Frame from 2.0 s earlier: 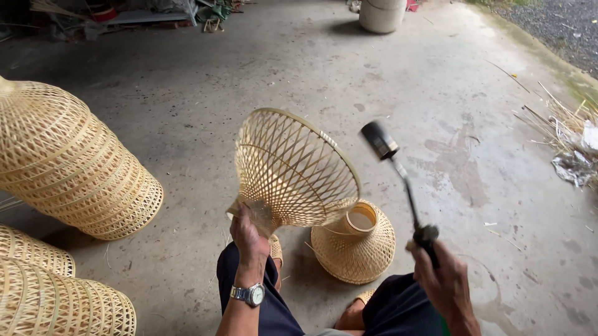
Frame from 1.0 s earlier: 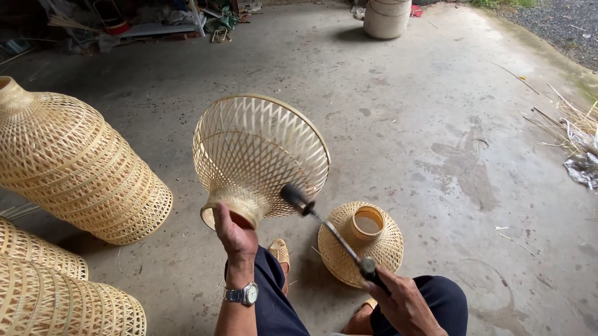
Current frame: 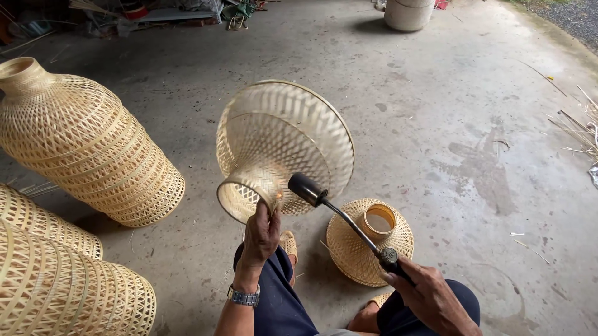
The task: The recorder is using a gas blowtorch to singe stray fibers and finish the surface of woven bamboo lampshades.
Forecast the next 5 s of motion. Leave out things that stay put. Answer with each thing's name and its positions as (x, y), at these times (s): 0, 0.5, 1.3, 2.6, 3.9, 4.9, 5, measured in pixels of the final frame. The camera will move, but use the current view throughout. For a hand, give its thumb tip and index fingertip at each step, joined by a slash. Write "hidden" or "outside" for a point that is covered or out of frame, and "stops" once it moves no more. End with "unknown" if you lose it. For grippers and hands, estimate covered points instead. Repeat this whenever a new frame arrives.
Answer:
woven bamboo lampshade: (282, 147) (281, 140) (274, 126) (298, 153) (283, 153) stops
gas blowtorch: (350, 224) (366, 210) (377, 195) (389, 232) (349, 230) (375, 213) (379, 214)
left hand: (279, 211)/(275, 202) (278, 216)/(284, 190) (275, 208)/(280, 189) (265, 181)/(261, 174) (257, 191)/(258, 182) (248, 186)/(245, 178) (242, 186)/(242, 176)
right hand: (390, 277)/(392, 276) (404, 264)/(407, 258) (415, 248)/(417, 238) (416, 288)/(419, 272) (381, 278)/(383, 272) (394, 264)/(398, 259) (396, 262)/(403, 260)

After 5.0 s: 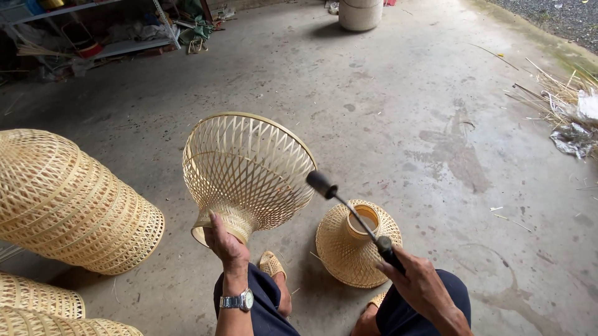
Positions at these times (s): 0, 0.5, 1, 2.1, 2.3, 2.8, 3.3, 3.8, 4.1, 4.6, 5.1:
woven bamboo lampshade: (247, 173) (252, 170) (253, 164) (252, 164) (255, 166) (247, 166) (236, 165) (233, 155) (234, 152) (235, 149) (244, 148)
gas blowtorch: (356, 217) (358, 214) (347, 233) (349, 219) (337, 234) (356, 217) (346, 211) (346, 193) (346, 179) (339, 181) (340, 169)
left hand: (212, 214)/(212, 203) (221, 210)/(219, 203) (214, 202)/(210, 193) (219, 203)/(215, 195) (215, 206)/(216, 195) (215, 208)/(213, 195) (236, 215)/(233, 204) (247, 216)/(246, 216) (246, 218)/(245, 214) (249, 216)/(249, 219) (249, 224)/(248, 220)
right hand: (380, 263)/(386, 259) (382, 261)/(388, 257) (385, 270)/(388, 268) (375, 266)/(377, 258) (371, 274)/(375, 268) (386, 266)/(387, 261) (374, 259)/(378, 255) (382, 240)/(383, 236) (384, 226)/(392, 224) (384, 221)/(387, 215) (386, 205)/(390, 195)

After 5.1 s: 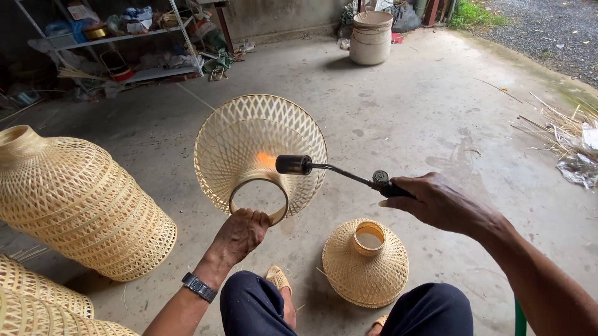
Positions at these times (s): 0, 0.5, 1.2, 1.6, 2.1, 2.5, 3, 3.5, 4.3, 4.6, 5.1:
woven bamboo lampshade: (261, 157) (261, 160) (274, 170) (265, 170) (266, 178) (257, 171) (254, 174) (257, 185) (245, 192) (239, 208) (273, 228)
gas blowtorch: (346, 174) (362, 165) (326, 153) (359, 174) (379, 175) (375, 185) (376, 194) (381, 210) (402, 220) (418, 214) (414, 192)
left hand: (261, 226)/(260, 222) (259, 230)/(260, 226) (269, 237)/(269, 229) (263, 234)/(265, 227) (237, 232)/(242, 226) (233, 220)/(234, 211) (228, 216)/(228, 204) (211, 219)/(216, 211) (213, 226)/(216, 218) (213, 224)/(218, 216) (217, 216)/(225, 211)
right hand: (386, 205)/(390, 198) (398, 203)/(409, 199) (360, 184)/(374, 182) (397, 206)/(406, 205) (414, 207)/(420, 211) (411, 222)/(417, 222) (413, 232)/(412, 230) (417, 248)/(422, 249) (442, 251)/(453, 269) (455, 243)/(464, 262) (449, 218)/(462, 240)

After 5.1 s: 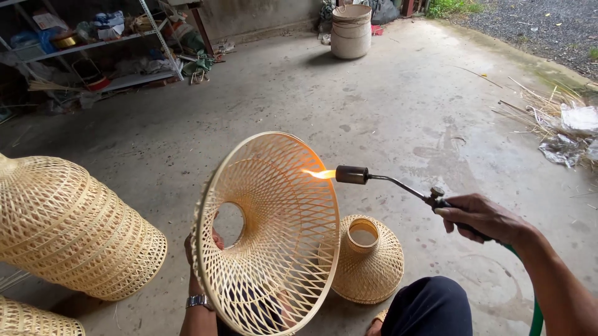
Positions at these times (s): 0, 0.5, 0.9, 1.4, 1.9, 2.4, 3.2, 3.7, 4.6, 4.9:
woven bamboo lampshade: (264, 231) (273, 241) (275, 237) (270, 210) (316, 246) (333, 250) (332, 258) (325, 258) (281, 220) (278, 195)
gas blowtorch: (402, 185) (393, 175) (398, 189) (395, 222) (390, 180) (399, 181) (332, 239) (366, 232) (381, 252) (369, 257)
left hand: (206, 224)/(214, 218) (209, 222)/(215, 218) (214, 213)/(215, 219) (209, 214)/(215, 223) (264, 271)/(273, 266) (265, 299)/(274, 304) (285, 285)/(270, 264) (281, 287)/(264, 265) (251, 261)/(229, 249) (242, 250)/(223, 235)
right hand: (437, 209)/(451, 229) (426, 196)/(445, 216) (439, 210)/(453, 223) (446, 242)/(456, 250) (396, 223)/(411, 225) (403, 225)/(411, 227) (362, 269)/(372, 270) (386, 271)/(396, 270) (409, 285)/(422, 286) (405, 292)/(416, 293)

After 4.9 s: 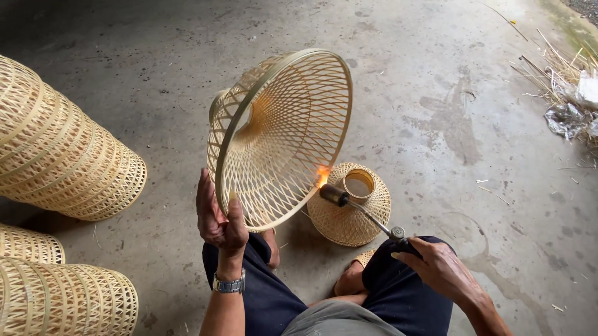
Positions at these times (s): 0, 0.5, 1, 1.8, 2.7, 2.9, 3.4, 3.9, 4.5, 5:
woven bamboo lampshade: (278, 140) (294, 132) (297, 127) (315, 120) (304, 107) (311, 122) (308, 142) (295, 171) (275, 187) (274, 184)
gas blowtorch: (366, 215) (352, 216) (332, 216) (320, 194) (291, 172) (299, 162) (289, 171) (308, 154) (323, 160) (322, 144)
left hand: (232, 198)/(211, 181) (215, 194)/(194, 179) (203, 192)/(184, 175) (175, 187)/(115, 172) (178, 181)/(167, 158) (187, 189)/(185, 166) (201, 196)/(207, 179) (203, 205)/(189, 191) (204, 214)/(191, 201) (211, 214)/(196, 200)
right hand: (398, 253)/(409, 255) (386, 260)/(392, 262) (368, 260)/(380, 270) (359, 244)/(356, 247) (340, 226)/(348, 236) (335, 227)/(340, 227) (326, 226)/(337, 219) (338, 204)/(343, 196) (338, 203)/(346, 200) (341, 189)/(342, 189)

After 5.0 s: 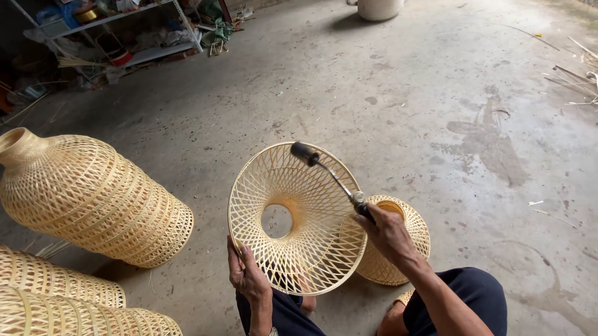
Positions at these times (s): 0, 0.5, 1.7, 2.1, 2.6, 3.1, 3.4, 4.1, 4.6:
woven bamboo lampshade: (296, 218) (288, 207) (290, 193) (269, 182) (284, 187) (290, 186) (294, 189) (305, 193) (313, 196)
gas blowtorch: (335, 178) (356, 180) (338, 200) (383, 236) (344, 196) (375, 203) (366, 195) (356, 215) (334, 194)
left hand: (242, 248)/(229, 237) (237, 245)/(223, 233) (242, 240)/(228, 227) (234, 240)/(216, 223) (247, 247)/(229, 229) (252, 245)/(235, 227) (253, 245)/(236, 227) (252, 249)/(239, 231) (259, 249)/(246, 229)
right hand: (357, 219)/(359, 218) (372, 219)/(382, 219) (360, 237)/(369, 235) (411, 274)/(419, 270) (366, 235)/(375, 234) (397, 244)/(407, 240) (386, 238)/(398, 238) (382, 251)/(391, 249) (364, 233)/(371, 227)

